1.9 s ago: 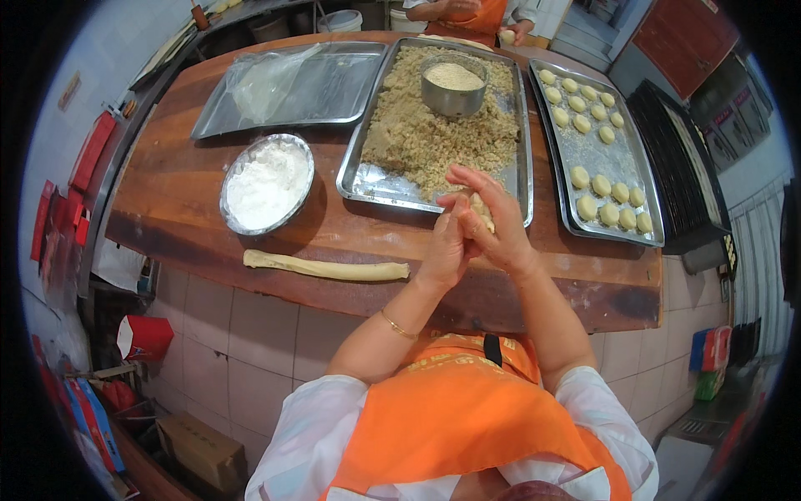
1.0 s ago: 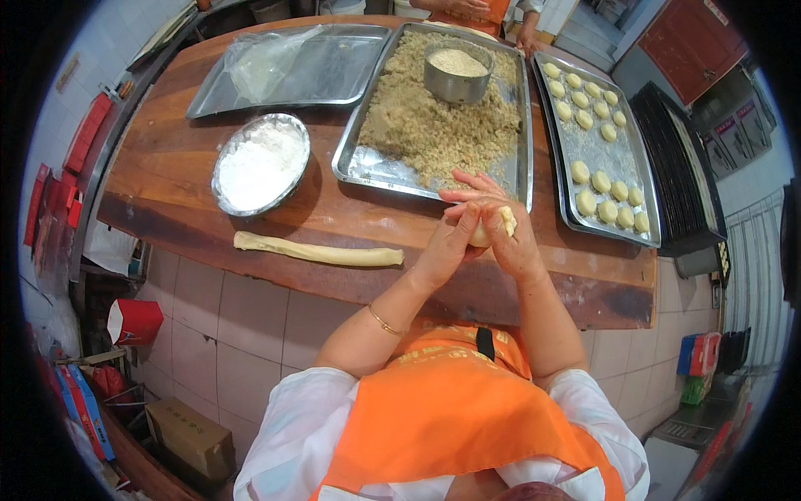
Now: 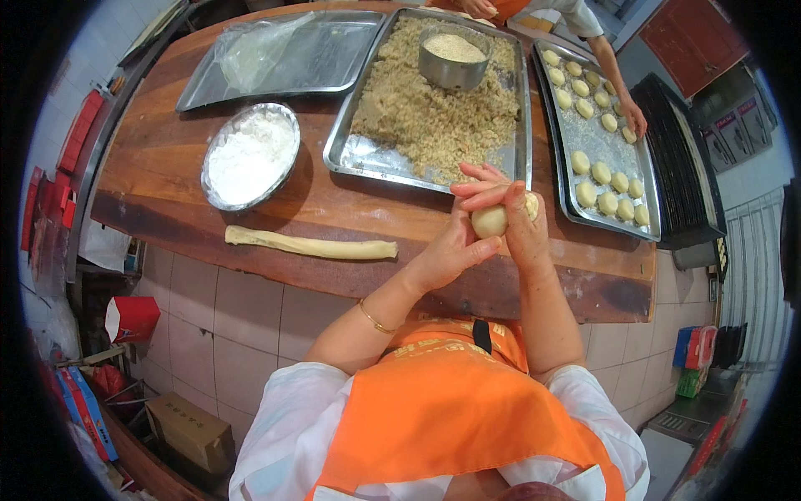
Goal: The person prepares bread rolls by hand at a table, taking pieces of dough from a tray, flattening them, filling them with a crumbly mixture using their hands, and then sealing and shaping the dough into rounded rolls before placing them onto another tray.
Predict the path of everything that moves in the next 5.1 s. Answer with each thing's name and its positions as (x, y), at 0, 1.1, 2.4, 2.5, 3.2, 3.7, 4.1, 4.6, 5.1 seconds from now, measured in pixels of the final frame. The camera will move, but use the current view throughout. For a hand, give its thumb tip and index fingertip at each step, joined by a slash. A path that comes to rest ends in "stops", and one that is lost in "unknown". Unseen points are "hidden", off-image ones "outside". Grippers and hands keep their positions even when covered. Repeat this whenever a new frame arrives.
round filled dough roll: (489, 220) (485, 226) (463, 209) (464, 209) (462, 225) (474, 245) (455, 265) hidden hidden
left hand: (491, 216)/(503, 204) (475, 214)/(501, 220) (438, 192)/(471, 199) (440, 193)/(471, 199) (443, 197)/(473, 208) (481, 265)/(490, 232) (459, 278)/(465, 251) (491, 235)/(487, 206) (476, 241)/(482, 209)
right hand: (518, 190)/(459, 196) (513, 194)/(457, 199) (494, 211)/(497, 202) (494, 211)/(497, 202) (485, 227)/(492, 222) (493, 243)/(486, 234) (491, 255)/(486, 245) (536, 263)/(541, 243) (535, 262)/(537, 245)

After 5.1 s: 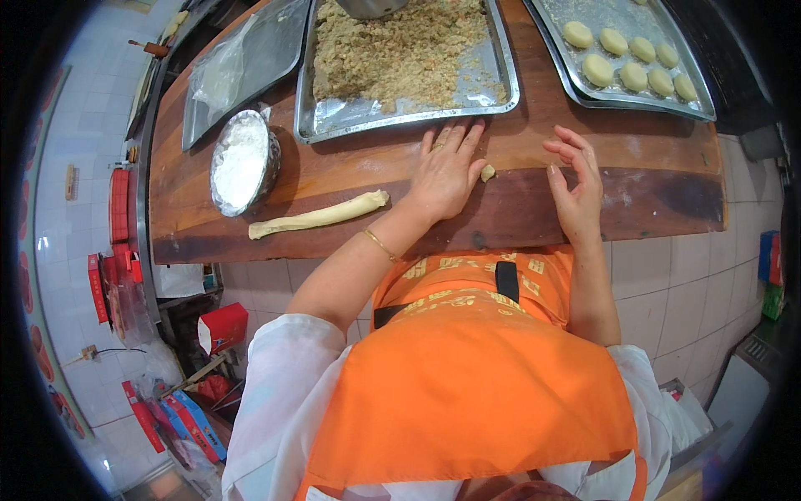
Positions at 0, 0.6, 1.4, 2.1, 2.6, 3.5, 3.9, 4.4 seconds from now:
round filled dough roll: hidden (446, 187) (580, 14) (558, 3) stops
piece of pale dough: hidden hidden hidden hidden hidden (405, 183) (425, 194) (440, 194)
left hand: (481, 160)/(477, 122) (447, 191)/(446, 166) (391, 156)/(424, 143) (357, 206)/(346, 178) (356, 220)/(349, 203) (371, 212)/(366, 195) (394, 209)/(386, 179) (428, 198)/(418, 185)
right hand: (554, 169)/(550, 148) (500, 194)/(491, 162) (571, 20)/(581, 2) (521, 40)/(516, 35) (369, 214)/(359, 190) (395, 191)/(393, 185) (447, 210)/(416, 176) (494, 183)/(485, 167)

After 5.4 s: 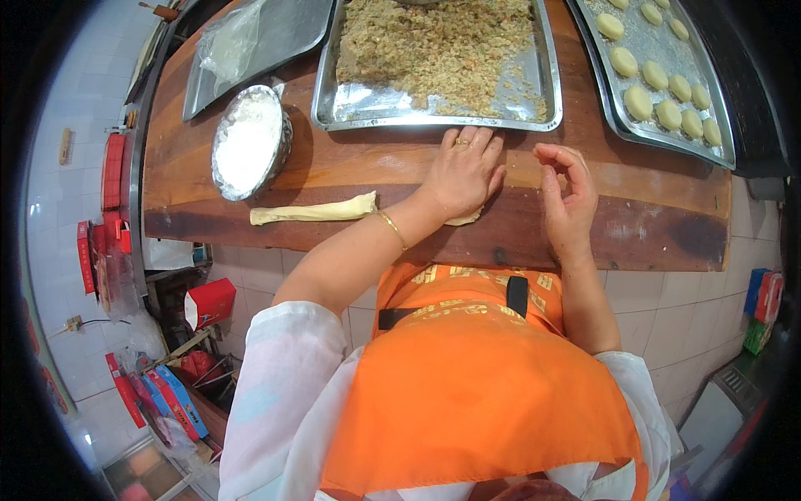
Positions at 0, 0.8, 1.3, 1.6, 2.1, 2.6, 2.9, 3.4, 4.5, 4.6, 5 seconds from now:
piece of pale dough: (464, 215) hidden hidden hidden hidden hidden (472, 200) (459, 194) (453, 86) (452, 84) (446, 85)
lump of crumbly filling: hidden hidden hidden (472, 79) (495, 49) (495, 47) (515, 50) (508, 49) (458, 91) stops
left hand: (502, 170)/(499, 139) (512, 204)/(525, 158) (520, 202)/(525, 155) (521, 199)/(523, 155) (518, 195)/(522, 153) (499, 201)/(498, 160) (464, 198)/(462, 177) (457, 179)/(465, 173) (435, 70)/(451, 63) (444, 72)/(457, 64) (439, 75)/(447, 66)
right hand: (546, 168)/(541, 150) (529, 110)/(529, 86) (461, 74)/(474, 38) (461, 79)/(469, 69) (492, 19)/(484, 35) (515, 17)/(488, 29) (520, 20)/(505, 34) (518, 21)/(493, 30) (467, 92)/(451, 61) (465, 92)/(458, 65) (454, 94)/(448, 73)

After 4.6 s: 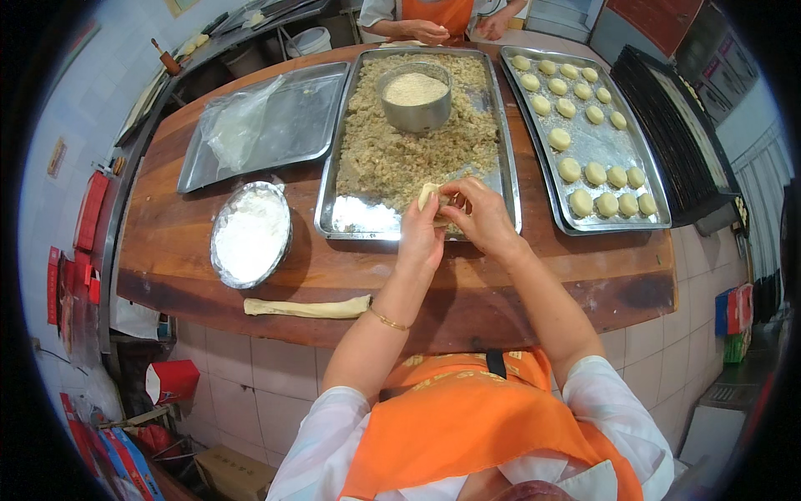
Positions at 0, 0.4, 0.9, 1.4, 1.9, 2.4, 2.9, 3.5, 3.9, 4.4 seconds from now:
piece of pale dough: (436, 204) (431, 206) (430, 208) (438, 220) (444, 203) (430, 208) (442, 214) (437, 229) (428, 201) (438, 222)
lump of crumbly filling: (444, 208) (443, 211) (440, 215) (438, 220) (444, 203) (432, 208) (445, 213) (439, 230) hidden hidden
left hand: (428, 193)/(438, 186) (424, 196)/(430, 188) (402, 185)/(436, 178) (406, 190)/(428, 193) (414, 193)/(430, 185) (411, 185)/(422, 182) (413, 189)/(435, 183) (416, 197)/(445, 201) (398, 189)/(418, 191) (415, 199)/(431, 196)
right hand: (447, 212)/(442, 190) (438, 214)/(435, 197) (434, 210)/(437, 198) (434, 226)/(434, 167) (455, 175)/(456, 161) (434, 202)/(436, 158) (436, 210)/(425, 181) (440, 225)/(424, 190) (433, 206)/(432, 165) (433, 240)/(415, 199)

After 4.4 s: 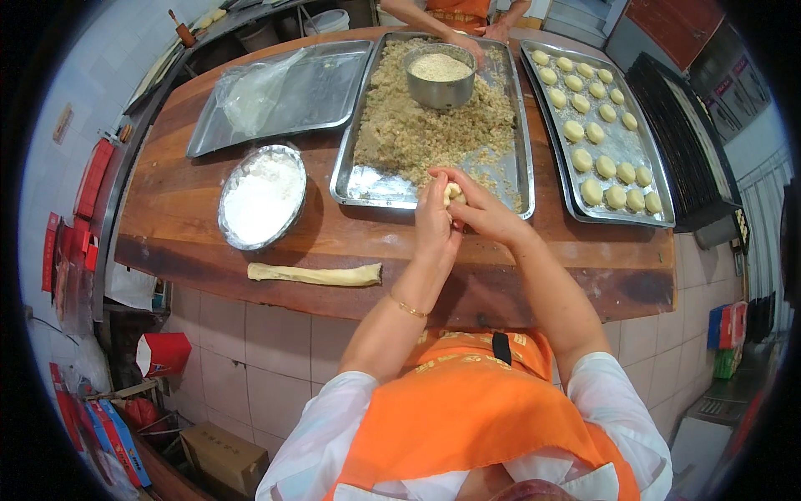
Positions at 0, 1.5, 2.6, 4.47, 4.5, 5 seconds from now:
piece of pale dough: (453, 195) (487, 244) (490, 255) (470, 245) stops
left hand: (432, 172)/(446, 171) (469, 225)/(497, 220) (481, 248)/(500, 238) (456, 237)/(471, 220) (454, 235)/(471, 220) (446, 230)/(477, 225)
right hand: (449, 211)/(432, 171) (483, 228)/(460, 229) (517, 221)/(461, 217) (494, 241)/(497, 231) (493, 242)/(496, 232) (491, 255)/(493, 245)

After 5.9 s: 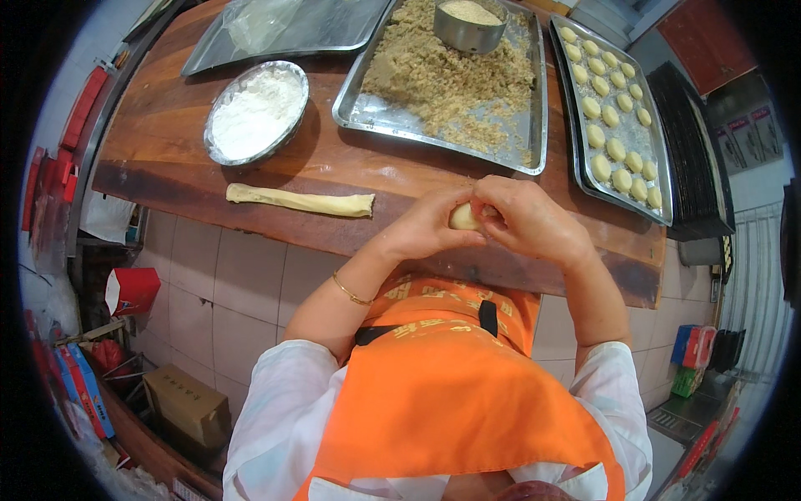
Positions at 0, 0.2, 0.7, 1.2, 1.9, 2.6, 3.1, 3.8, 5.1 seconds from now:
long dough log: (300, 202) (300, 202) (300, 202) (300, 202) (300, 202) (300, 202) (300, 202) (300, 202) (282, 199)
piece of pale dough: (464, 218) (447, 220) (431, 220) (414, 227) (413, 225) (441, 202) (493, 178) (626, 138) hidden
left hand: (482, 243)/(487, 205) (462, 240)/(464, 209) (449, 200)/(451, 192) (451, 186)/(446, 163) (451, 190)/(450, 164) (437, 182)/(457, 178) (508, 165)/(509, 152) (447, 156)/(452, 149) (328, 211)/(335, 196)
right hand: (484, 219)/(484, 209) (468, 224)/(461, 216) (504, 218)/(500, 202) (517, 226)/(513, 219) (514, 227)/(508, 222) (460, 224)/(472, 176) (519, 180)/(532, 143) (634, 141)/(640, 124) (338, 216)/(342, 200)

